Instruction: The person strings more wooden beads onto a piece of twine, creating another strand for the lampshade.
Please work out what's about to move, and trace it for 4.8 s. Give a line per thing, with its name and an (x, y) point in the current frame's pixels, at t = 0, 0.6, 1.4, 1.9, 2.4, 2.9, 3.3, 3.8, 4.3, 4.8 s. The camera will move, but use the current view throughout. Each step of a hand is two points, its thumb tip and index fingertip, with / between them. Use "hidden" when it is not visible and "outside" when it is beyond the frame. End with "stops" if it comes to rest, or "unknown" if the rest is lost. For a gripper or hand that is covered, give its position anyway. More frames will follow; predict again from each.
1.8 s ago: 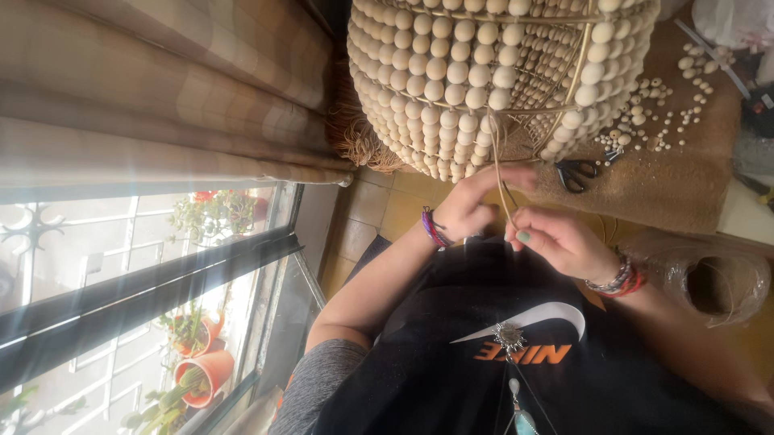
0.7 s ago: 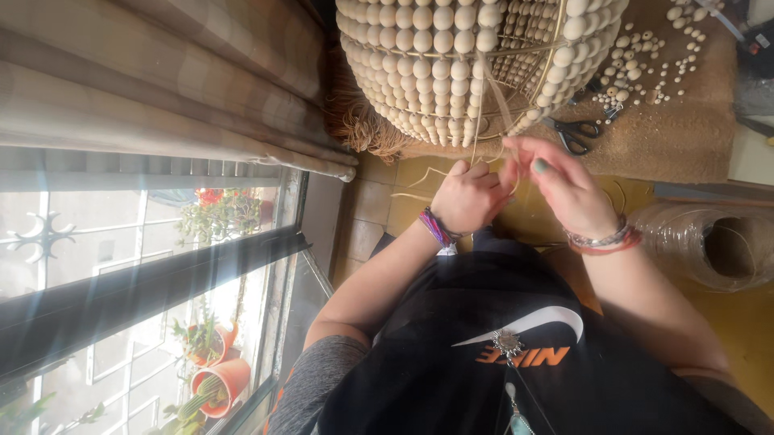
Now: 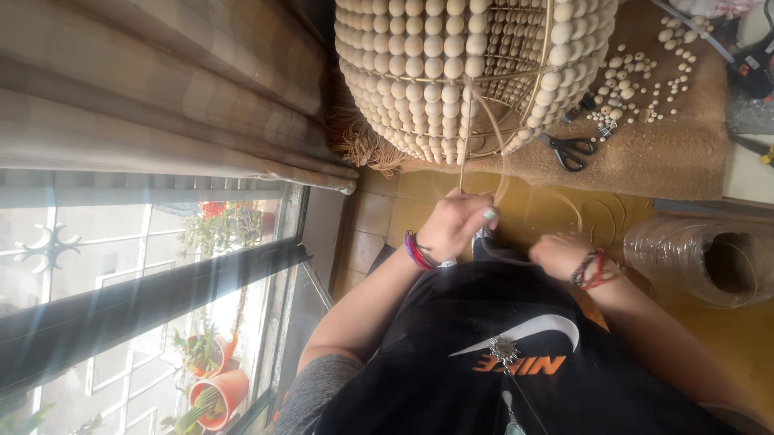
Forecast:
wooden bead lampshade: (474, 63) (474, 63) (474, 63) (474, 63) (474, 63) (474, 63) (474, 63) (474, 63) (486, 18) outside
piece of twine: (502, 187) (473, 238) (481, 238) (475, 202) (486, 104) (500, 87) (507, 79) (501, 8) outside outside
left hand: (493, 217)/(501, 230) (446, 176)/(450, 156) (431, 164)/(446, 131) (449, 162)/(465, 131) (514, 136)/(505, 128) (562, 124)/(528, 118) (546, 116)/(528, 124) outside outside outside
right hand: (544, 263)/(542, 274) (520, 224)/(510, 230) (559, 243)/(534, 237) (476, 98)/(497, 102) (484, 72)/(490, 78) (490, 71)/(499, 86) (507, 47)/(498, 59) (495, 9)/outside (483, 5)/outside (496, 45)/(492, 35)

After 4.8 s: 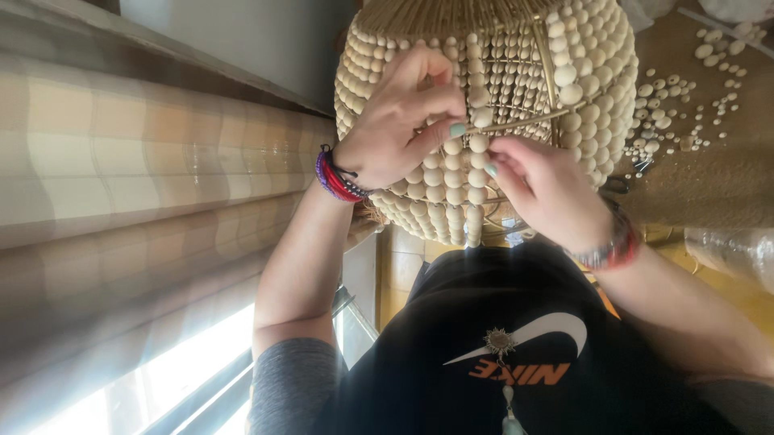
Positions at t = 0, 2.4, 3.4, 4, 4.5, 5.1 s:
wooden bead lampshade: (486, 103) (486, 129) (491, 154) stops
piece of twine: (466, 126) (485, 256) (544, 271) (541, 292) (514, 279) (517, 284)
left hand: (459, 123)/(452, 132) (484, 276)/(481, 265) (532, 332)/(548, 337) (553, 341)/(556, 350) (491, 271)/(518, 245) (530, 309)/(536, 305)
right hand: (495, 176)/(489, 162) (502, 118)/(538, 113) (601, 328)/(576, 329) (583, 332)/(555, 328) (519, 298)/(522, 303) (542, 271)/(505, 273)

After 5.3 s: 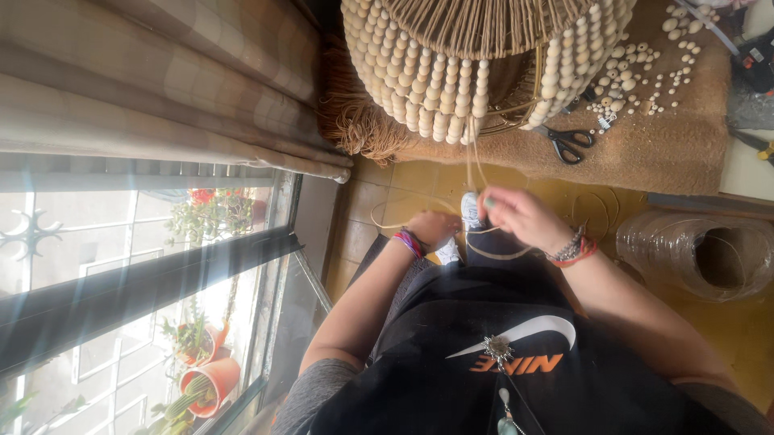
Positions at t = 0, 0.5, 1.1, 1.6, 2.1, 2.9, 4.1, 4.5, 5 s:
wooden bead lampshade: (486, 46) (486, 46) (496, 33) (499, 26) (496, 13) (504, 11) (496, 33) stops
piece of twine: (481, 187) (479, 160) (492, 146) (485, 130) (478, 149) (474, 93) (499, 60) (504, 22) (501, 7)
left hand: (463, 234)/(465, 230) (450, 178)/(453, 165) (484, 123)/(492, 100) (461, 104)/(475, 74) (454, 76)/(476, 43) (494, 33)/(475, 33) (507, 35)/(493, 44) (518, 21)/(490, 28) (507, 6)/(489, 23)
right hand: (491, 207)/(475, 217) (490, 168)/(488, 156) (506, 160)/(505, 169) (499, 132)/(500, 144) (484, 64)/(466, 61) (479, 76)/(456, 87) (476, 101)/(464, 110) (488, 113)/(491, 79) (501, 45)/(521, 16)

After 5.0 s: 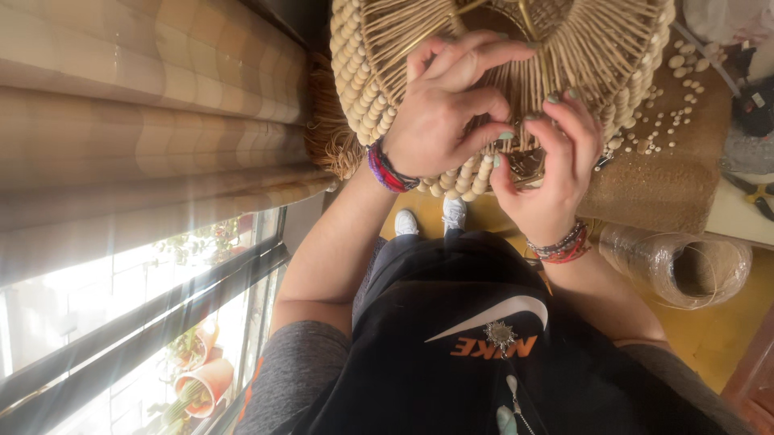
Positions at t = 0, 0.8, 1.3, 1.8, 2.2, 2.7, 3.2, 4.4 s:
piece of twine: (512, 126) (513, 135) (526, 204) (504, 234) (517, 223) (485, 224) (501, 218) (493, 224)
left hand: (519, 134)/(497, 131) (528, 143)/(502, 141) (522, 251)/(515, 256) (495, 252)/(530, 238) (464, 276)/(457, 280) (493, 257)/(500, 261) (484, 255)/(481, 265) (497, 263)/(504, 262)
right hand: (508, 156)/(532, 128) (510, 155)/(539, 143) (516, 165)/(539, 144) (517, 285)/(511, 300) (524, 279)/(495, 285) (495, 274)/(478, 255) (513, 137)/(503, 159) (509, 247)/(490, 238)

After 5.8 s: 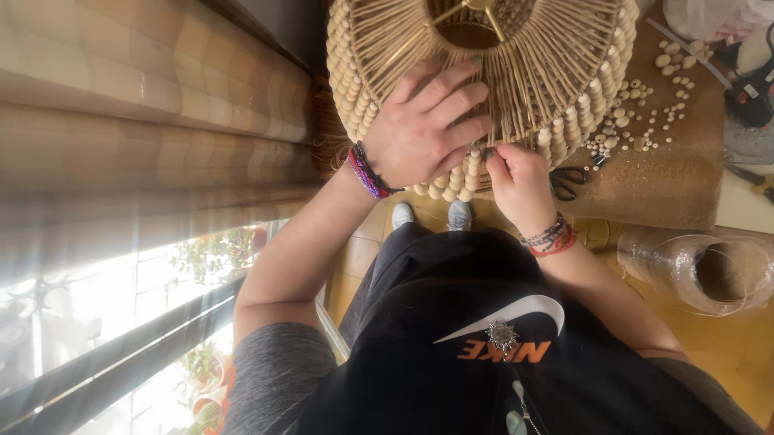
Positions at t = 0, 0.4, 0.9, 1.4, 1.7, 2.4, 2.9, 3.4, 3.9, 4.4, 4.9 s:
piece of twine: (490, 147) (482, 152) (479, 152) (479, 155) (477, 154) (485, 139) (482, 138) (471, 121) (506, 196) (532, 162) (502, 200)
left hand: (477, 147)/(488, 130) (467, 142)/(481, 131) (469, 144)/(483, 128) (469, 141)/(493, 119) (469, 136)/(491, 116) (491, 119)/(465, 129) (476, 123)/(470, 141) (484, 145)/(487, 149) (517, 255)/(510, 245) (484, 248)/(501, 234) (483, 293)/(476, 295)
right hand: (496, 159)/(506, 181) (486, 160)/(490, 167) (472, 143)/(477, 151) (478, 127)/(454, 135) (476, 137)/(451, 147) (477, 143)/(466, 167) (470, 150)/(472, 163) (484, 138)/(494, 141) (509, 142)/(501, 144) (536, 217)/(515, 228) (511, 243)/(478, 247)

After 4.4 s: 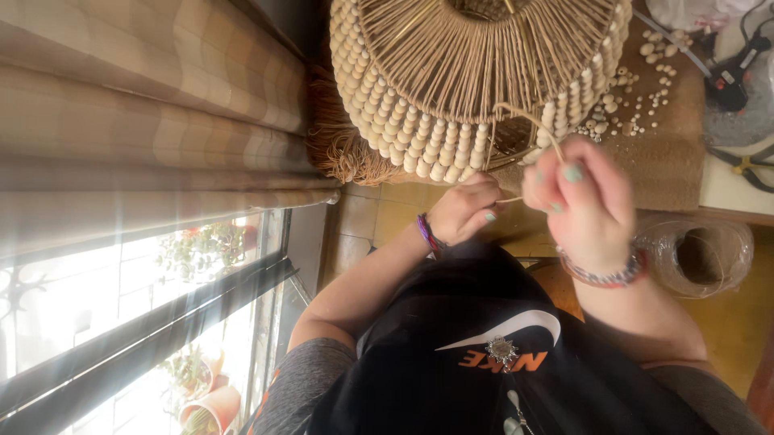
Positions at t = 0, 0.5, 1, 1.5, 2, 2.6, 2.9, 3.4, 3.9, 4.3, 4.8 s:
piece of twine: (544, 133) (509, 179) (497, 191) (504, 203) (516, 180) (516, 176) (507, 248) (530, 183) (495, 139) (492, 130) (485, 129)
left hand: (495, 224)/(509, 212) (488, 276)/(481, 280) (471, 209)/(496, 199) (493, 229)/(486, 234) (490, 144)/(489, 106) (508, 194)/(512, 156) (491, 244)/(476, 252) (446, 205)/(448, 208) (484, 115)/(505, 80) (501, 119)/(500, 111) (482, 125)/(504, 109)
right hand: (554, 183)/(532, 195) (525, 214)/(491, 221) (509, 235)/(493, 231) (519, 158)/(496, 169) (516, 121)/(491, 101) (531, 208)/(512, 217) (545, 253)/(526, 268) (539, 159)/(547, 152) (507, 158)/(497, 166) (505, 144)/(497, 155) (486, 130)/(480, 133)

